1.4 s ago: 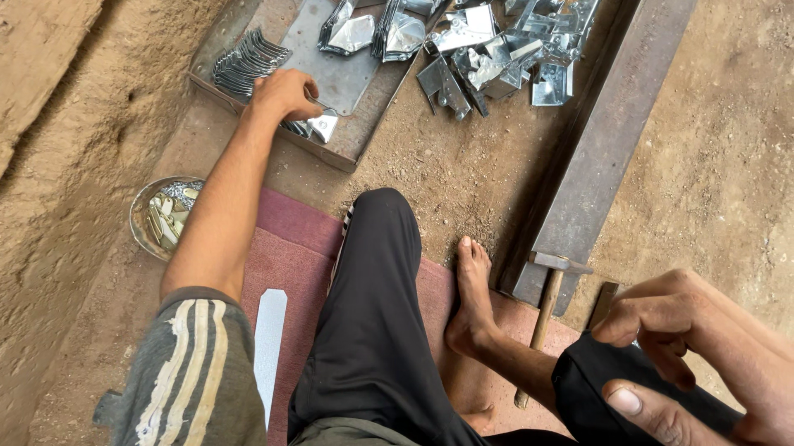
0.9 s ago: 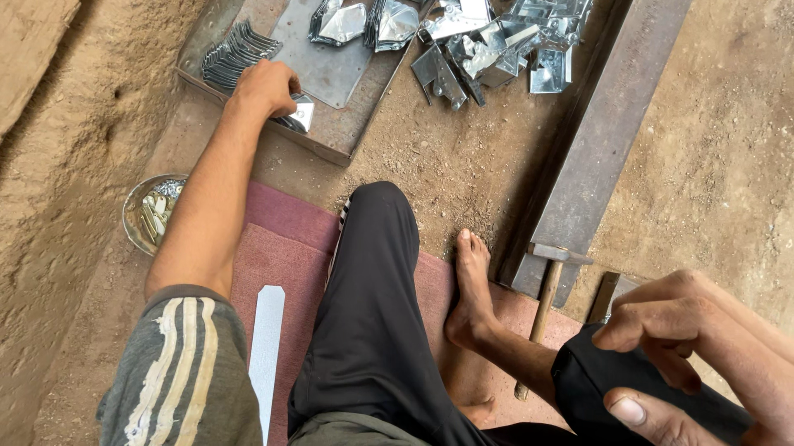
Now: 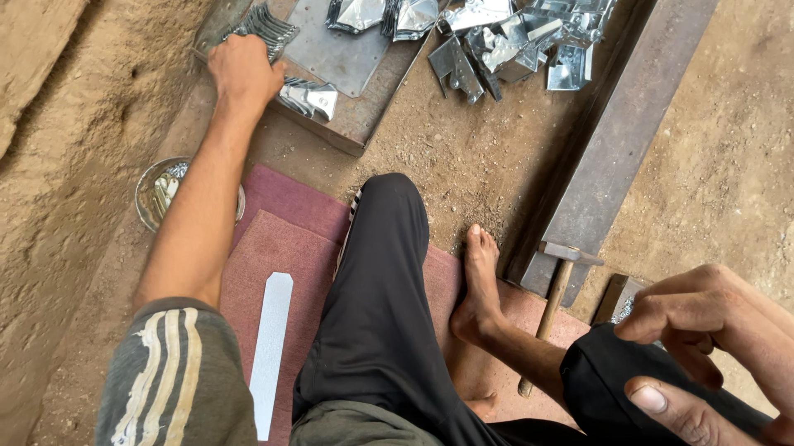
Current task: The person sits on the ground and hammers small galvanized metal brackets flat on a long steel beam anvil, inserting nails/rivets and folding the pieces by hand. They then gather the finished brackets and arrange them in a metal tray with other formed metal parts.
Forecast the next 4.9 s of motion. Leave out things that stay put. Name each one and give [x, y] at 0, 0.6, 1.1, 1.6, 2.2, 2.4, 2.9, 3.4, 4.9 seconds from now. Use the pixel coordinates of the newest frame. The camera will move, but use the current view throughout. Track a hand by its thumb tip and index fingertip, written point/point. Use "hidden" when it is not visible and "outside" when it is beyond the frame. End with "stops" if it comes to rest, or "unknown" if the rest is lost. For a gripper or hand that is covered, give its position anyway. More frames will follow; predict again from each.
round metal bowl of brass strips and rivets: [174, 195] [174, 195] [174, 195] [174, 195] [195, 191] [285, 163] [462, 196] [468, 198] [465, 205]
left hand: [287, 60]/[264, 55] [312, 102]/[291, 97] [305, 238]/[300, 239] [162, 201]/[124, 211] [171, 216]/[175, 240] [242, 191]/[241, 217] [457, 174]/[435, 167] [471, 208]/[476, 185] [454, 211]/[464, 193]

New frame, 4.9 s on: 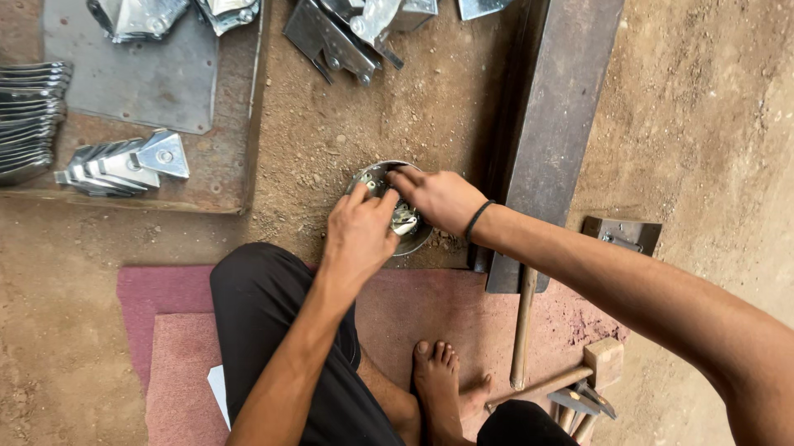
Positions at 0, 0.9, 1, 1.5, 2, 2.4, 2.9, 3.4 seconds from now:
small flat brass strip: hidden [397, 212] [399, 207] [361, 198] [391, 217] [366, 209] [402, 219] [544, 228]
small flat brass strip: hidden hidden [459, 196] [535, 234] [531, 247] stops
left hand: [387, 227]/[391, 201] [390, 203]/[390, 194] [388, 201]/[387, 191] [374, 197]/[364, 180] [376, 221]/[370, 207] [352, 202]/[350, 197] [386, 219]/[381, 208] [545, 215]/[541, 208]
right hand: [420, 205]/[396, 173] [433, 205]/[426, 197] [446, 204]/[443, 196] [542, 239]/[546, 235] [543, 231]/[550, 225] [463, 212]/[462, 200] [587, 272]/[604, 265] [603, 259]/[608, 264]

